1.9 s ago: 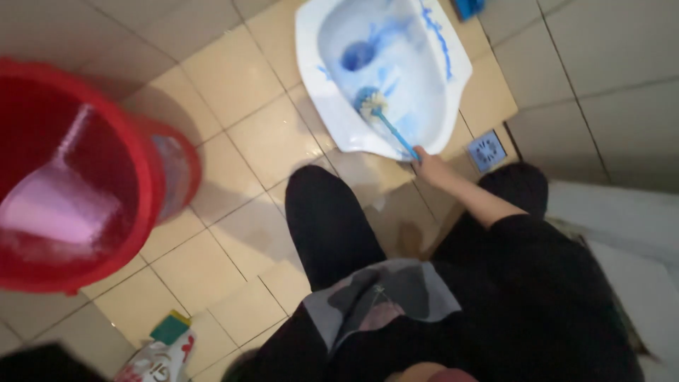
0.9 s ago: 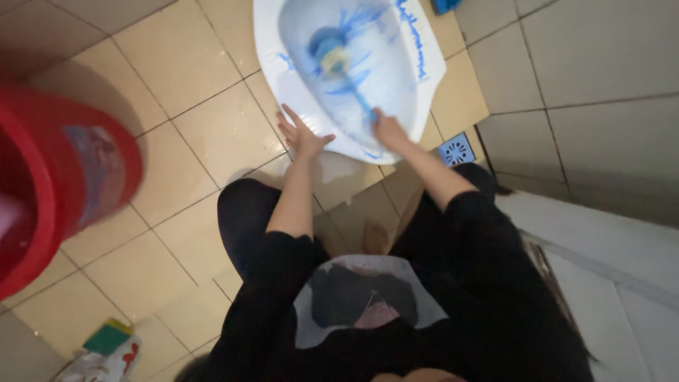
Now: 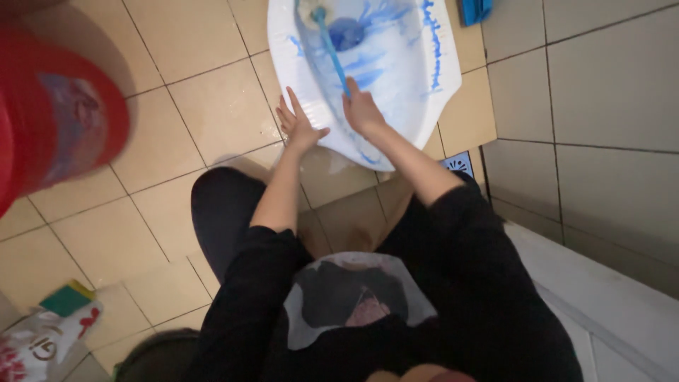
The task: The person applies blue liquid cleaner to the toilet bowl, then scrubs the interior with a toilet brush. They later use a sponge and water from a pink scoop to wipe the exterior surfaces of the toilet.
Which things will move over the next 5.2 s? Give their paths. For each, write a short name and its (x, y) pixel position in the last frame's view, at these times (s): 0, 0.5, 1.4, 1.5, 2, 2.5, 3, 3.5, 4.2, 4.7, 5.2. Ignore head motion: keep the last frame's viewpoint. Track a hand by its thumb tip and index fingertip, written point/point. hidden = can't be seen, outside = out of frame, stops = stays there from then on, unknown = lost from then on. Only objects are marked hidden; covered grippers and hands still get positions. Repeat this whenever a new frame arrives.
blue toilet brush with white bristles: (334, 58) (342, 75) (332, 48) (354, 27) (358, 31) (350, 36) (408, 84) (419, 32) (360, 20) (371, 18) outside
left hand: (330, 130)/(284, 86) (326, 123)/(274, 93) (333, 122)/(281, 99) (333, 122)/(282, 100) (331, 123)/(280, 101) (330, 125)/(278, 103) (330, 127)/(278, 108) (332, 123)/(279, 104) (333, 122)/(282, 104) stops
right hand: (350, 104)/(351, 87) (371, 119)/(369, 97) (343, 81)/(347, 67) (349, 61)/(350, 58) (345, 63)/(343, 68) (354, 48)/(350, 56) (400, 117)/(407, 104) (423, 73)/(421, 64) (370, 51)/(374, 34) (366, 56)/(373, 38) (374, 38)/(378, 17)

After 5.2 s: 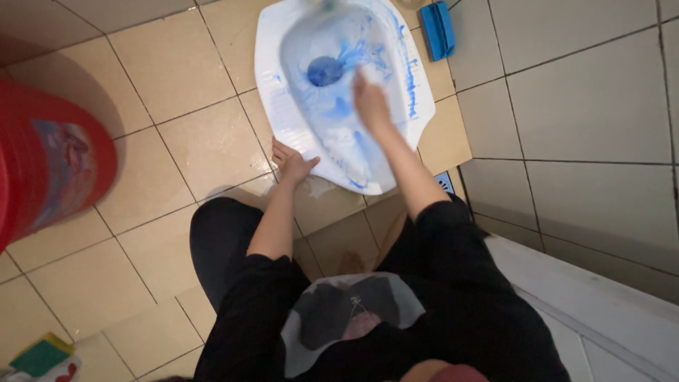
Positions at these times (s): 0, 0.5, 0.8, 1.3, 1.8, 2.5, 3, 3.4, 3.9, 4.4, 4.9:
blue toilet brush with white bristles: (348, 48) (357, 44) (310, 59) (318, 63) (328, 96) (333, 110) (371, 126) (352, 167) (397, 196) (416, 166) (383, 198)
right hand: (354, 85)/(356, 68) (366, 80)/(374, 66) (339, 99)/(347, 82) (336, 118)/(340, 103) (331, 116)/(328, 122) (350, 128)/(348, 130) (371, 161)/(377, 156) (382, 196)/(380, 188) (419, 222)/(428, 224) (433, 210)/(437, 201) (422, 215)/(425, 211)

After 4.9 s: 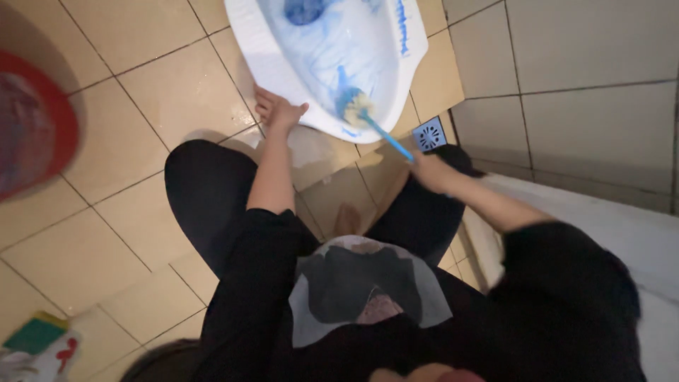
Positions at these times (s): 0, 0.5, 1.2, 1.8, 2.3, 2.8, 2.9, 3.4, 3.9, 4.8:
blue toilet brush with white bristles: (384, 135) (447, 81) (378, 84) (343, 102) (373, 140) (384, 134) (401, 122) (401, 123) (403, 117) (406, 124)
right hand: (426, 152)/(429, 148) (455, 128)/(459, 104) (400, 117)/(399, 94) (385, 137)/(387, 114) (401, 173)/(404, 166) (422, 155)/(418, 147) (424, 155)/(417, 142) (423, 152)/(424, 145) (429, 152)/(437, 148) (443, 163)/(443, 148)

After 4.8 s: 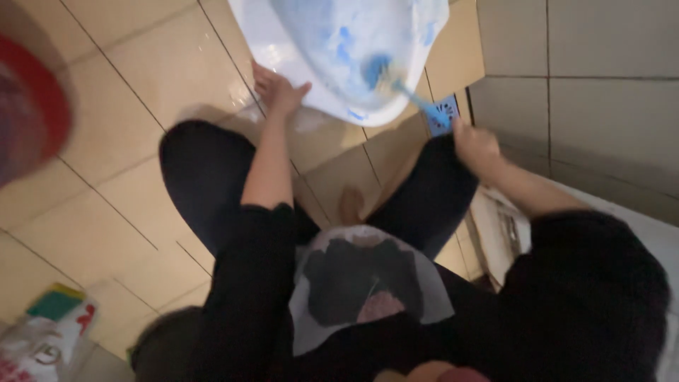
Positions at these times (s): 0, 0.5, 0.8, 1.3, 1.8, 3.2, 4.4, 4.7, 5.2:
blue toilet brush with white bristles: (414, 99) (394, 122) (384, 118) (406, 84) (396, 95) (385, 52) (380, 70) (371, 13) outside
left hand: (312, 86)/(257, 69) (311, 83)/(250, 64) (312, 83)/(252, 63) (311, 79)/(250, 60) (307, 81)/(247, 64) (302, 83)/(243, 65) (304, 82)/(243, 65) (306, 72)/(245, 54) (306, 72)/(243, 52)
right hand: (454, 141)/(453, 124) (426, 148)/(428, 138) (425, 146)/(424, 136) (439, 122)/(439, 121) (420, 141)/(424, 139) (389, 63)/(389, 60) (397, 114)/(401, 110) (372, 58)/(376, 58) (377, 38)/(380, 40)

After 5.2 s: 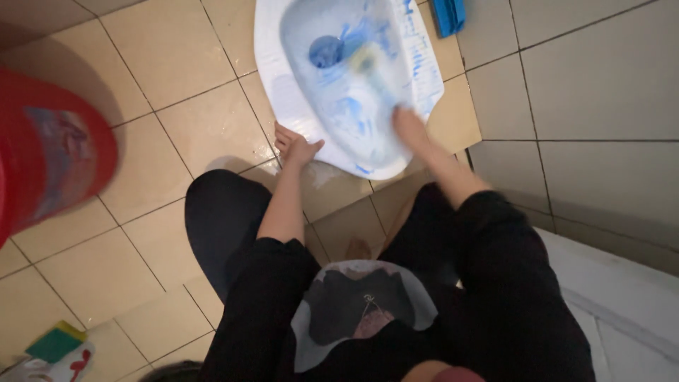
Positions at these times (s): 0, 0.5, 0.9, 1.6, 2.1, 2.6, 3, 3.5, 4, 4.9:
blue toilet brush with white bristles: (380, 87) (335, 60) (339, 40) (346, 88) (343, 52) (341, 66) (332, 36) (338, 71) (363, 35) (335, 27)
left hand: (326, 142)/(273, 125) (327, 139)/(274, 123) (326, 135)/(274, 121) (328, 137)/(277, 123) (325, 138)/(274, 123) (306, 118)/(270, 123) (298, 124)/(264, 130) (295, 125)/(262, 130) (295, 123)/(260, 125) (298, 119)/(264, 122)
right hand: (387, 116)/(390, 118) (350, 84)/(351, 83) (349, 63)/(341, 63) (347, 90)/(348, 99) (346, 49)/(342, 51) (342, 71)/(345, 78) (346, 41)/(351, 43) (346, 69)/(350, 71) (378, 37)/(371, 25) (347, 32)/(352, 29)

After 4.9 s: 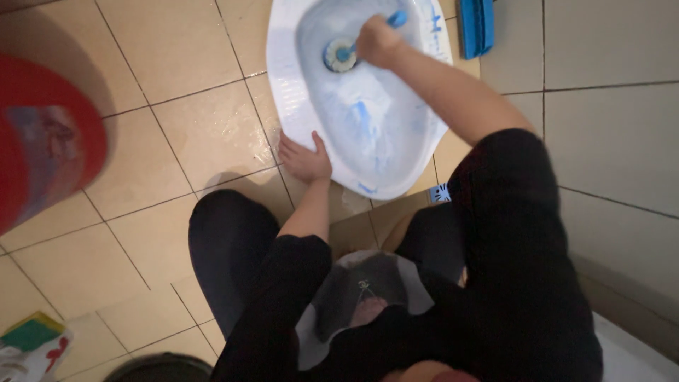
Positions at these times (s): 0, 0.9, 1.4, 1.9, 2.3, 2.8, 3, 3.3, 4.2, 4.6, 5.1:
blue toilet brush with white bristles: (361, 44) (367, 52) (377, 58) (400, 94) (368, 145) (388, 184) (342, 114) (379, 184) (344, 100) (339, 77) (353, 112)
left hand: (314, 132)/(279, 131) (315, 133)/(280, 132) (318, 133)/(281, 131) (316, 131)/(280, 131) (313, 131)/(278, 132) (310, 134)/(278, 135) (306, 136)/(280, 135) (301, 135)/(279, 133) (306, 156)/(299, 143) (311, 153)/(300, 146) (312, 153)/(300, 145)
right hand: (372, 50)/(377, 48) (377, 50)/(378, 48) (382, 52)/(383, 48) (411, 134)/(411, 115) (389, 176)/(392, 161) (407, 211)/(402, 197) (354, 144)/(355, 140) (390, 205)/(388, 188) (359, 134)/(358, 121) (352, 111)/(355, 98) (371, 142)/(370, 124)

